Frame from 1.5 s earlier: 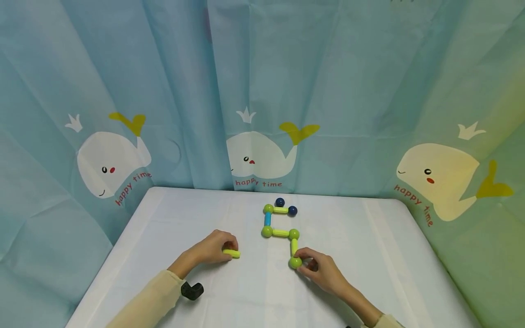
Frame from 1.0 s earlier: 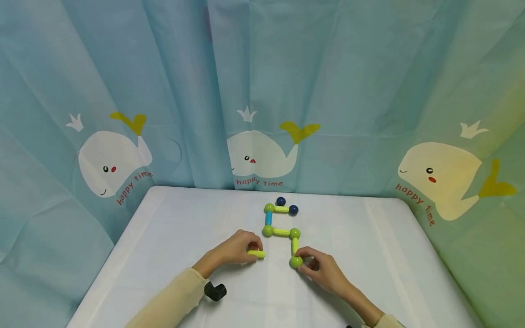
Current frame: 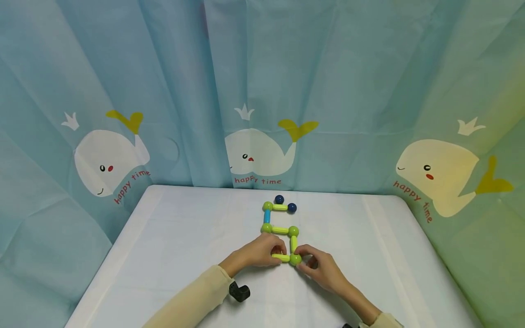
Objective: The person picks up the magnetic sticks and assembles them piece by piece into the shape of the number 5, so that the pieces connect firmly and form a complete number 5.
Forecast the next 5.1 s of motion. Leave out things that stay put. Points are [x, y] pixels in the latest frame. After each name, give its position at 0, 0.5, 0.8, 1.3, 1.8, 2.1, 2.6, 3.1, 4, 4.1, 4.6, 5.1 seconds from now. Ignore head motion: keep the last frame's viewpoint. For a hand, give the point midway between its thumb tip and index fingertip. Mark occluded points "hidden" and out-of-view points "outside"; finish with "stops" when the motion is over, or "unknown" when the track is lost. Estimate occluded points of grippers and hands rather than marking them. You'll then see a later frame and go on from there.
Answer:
left hand: [293, 259] [294, 260] [294, 252] [293, 222] [288, 202] [290, 197] [292, 195] [293, 198] [293, 199] [292, 198] [289, 196] [282, 207]

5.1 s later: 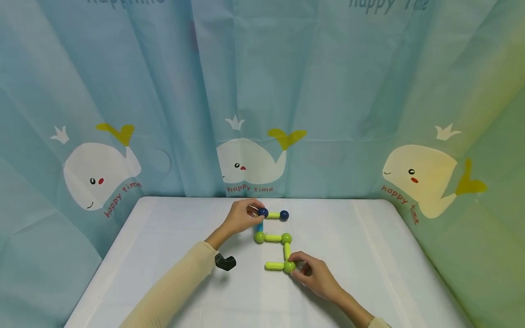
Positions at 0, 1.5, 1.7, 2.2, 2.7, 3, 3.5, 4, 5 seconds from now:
lime green magnetic stick: [275, 266] [275, 266] [275, 266] [275, 266] [275, 266] [275, 266] [275, 266] [275, 266] [273, 251]
dark blue magnetic ball: [263, 212] [252, 262] [251, 261] [253, 262] [256, 263] [259, 265] [260, 265] [260, 264] [260, 249]
magnetic stick and ball assembly: [273, 238] [273, 238] [273, 238] [273, 238] [273, 238] [273, 238] [273, 238] [273, 238] [271, 226]
left hand: [274, 213] [262, 263] [262, 263] [264, 263] [267, 264] [270, 266] [271, 265] [271, 264] [270, 250]
right hand: [299, 267] [299, 267] [299, 266] [299, 266] [299, 266] [299, 266] [299, 266] [298, 265] [297, 251]

